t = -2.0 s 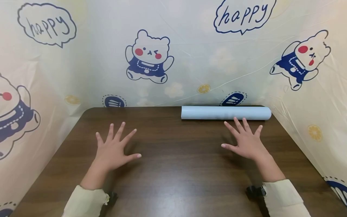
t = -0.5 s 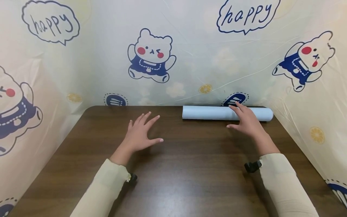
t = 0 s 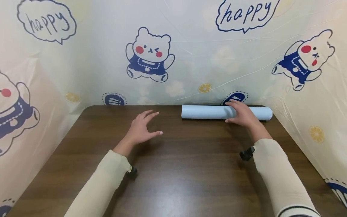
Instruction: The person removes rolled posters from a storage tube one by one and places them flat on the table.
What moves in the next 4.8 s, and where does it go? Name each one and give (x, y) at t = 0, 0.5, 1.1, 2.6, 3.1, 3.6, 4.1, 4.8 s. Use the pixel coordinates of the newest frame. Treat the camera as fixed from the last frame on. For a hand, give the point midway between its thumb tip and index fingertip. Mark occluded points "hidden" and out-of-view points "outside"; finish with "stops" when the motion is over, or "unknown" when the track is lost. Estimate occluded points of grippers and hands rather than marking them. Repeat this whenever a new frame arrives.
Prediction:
light blue storage tube: (227, 113) (227, 113) (227, 113) (217, 120) (218, 123) (215, 127) (220, 127) (224, 126)
left hand: (155, 122) (159, 120) (159, 121) (162, 123) (162, 125) (162, 126) (155, 124) (147, 126)
right hand: (221, 112) (217, 111) (213, 113) (208, 122) (208, 126) (208, 129) (211, 129) (215, 128)

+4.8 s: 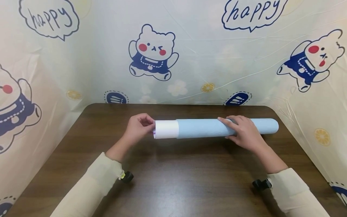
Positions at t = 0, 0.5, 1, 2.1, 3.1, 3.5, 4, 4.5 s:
light blue storage tube: (229, 127) (233, 129) (236, 129) (233, 130) (240, 132) (234, 133) stops
Max Verstappen poster with white back: (166, 129) (163, 131) (163, 135) (158, 135) (153, 134) (145, 138) (144, 136) (142, 135)
left hand: (150, 125) (143, 126) (141, 128) (159, 136) (148, 134) (161, 137) (161, 136) (157, 134)

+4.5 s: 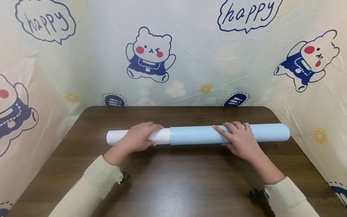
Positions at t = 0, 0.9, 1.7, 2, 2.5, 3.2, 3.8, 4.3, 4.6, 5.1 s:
light blue storage tube: (230, 134) (238, 134) (240, 134) (243, 135) (247, 134) (256, 136) (272, 142) (281, 142) (282, 140) (284, 140)
Max Verstappen poster with white back: (139, 137) (137, 136) (133, 135) (131, 136) (127, 136) stops
left hand: (154, 136) (142, 136) (133, 135) (128, 135) (120, 136) stops
right hand: (214, 136) (221, 136) (223, 136) (225, 136) (231, 134) (240, 131) (253, 132) (263, 131) (266, 130) (267, 129)

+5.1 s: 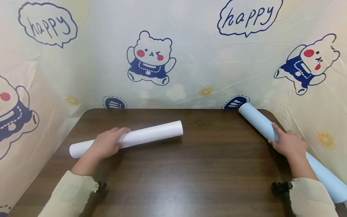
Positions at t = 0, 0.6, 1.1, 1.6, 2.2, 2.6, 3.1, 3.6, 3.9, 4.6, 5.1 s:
Max Verstappen poster with white back: (127, 139) (129, 139) (130, 139) (135, 138) (144, 137) (150, 136) (162, 136) (168, 134) (175, 128) (163, 125) (157, 125)
left hand: (121, 139) (122, 138) (123, 139) (127, 139) (135, 138) (141, 136) (155, 134) (157, 136) (149, 132) (147, 121) (141, 121)
right hand: (267, 131) (262, 131) (262, 131) (258, 129) (241, 126) (221, 126) (190, 139) (193, 138) (199, 134) (190, 135) (181, 144)

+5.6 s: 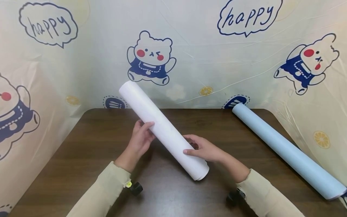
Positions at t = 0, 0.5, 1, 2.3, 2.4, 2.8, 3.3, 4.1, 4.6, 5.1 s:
Max Verstappen poster with white back: (162, 129) (169, 133) (174, 141) (186, 150) (185, 151) (186, 152) (190, 153) (187, 153) (185, 152) (183, 152)
left hand: (145, 119) (153, 122) (162, 132) (168, 140) (168, 140) (166, 144) (163, 147) (148, 146) (141, 146) (133, 146)
right hand: (178, 144) (175, 148) (175, 140) (182, 154) (180, 156) (178, 160) (191, 158) (200, 154) (206, 152) (212, 154)

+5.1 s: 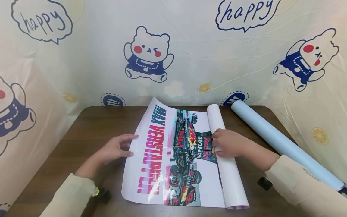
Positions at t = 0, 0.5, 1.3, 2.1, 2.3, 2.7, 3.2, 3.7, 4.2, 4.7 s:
Max Verstappen poster with white back: (181, 150) (179, 150) (176, 147) (184, 149) (185, 148) (185, 147) (186, 146) stops
left hand: (131, 144) (124, 145) (111, 146) (111, 148) (111, 149) (110, 150) (107, 150) (108, 148) (106, 145) (108, 149)
right hand: (210, 151) (218, 148) (222, 147) (244, 143) (250, 141) (251, 147) (256, 147) (257, 145) (257, 147) (258, 149)

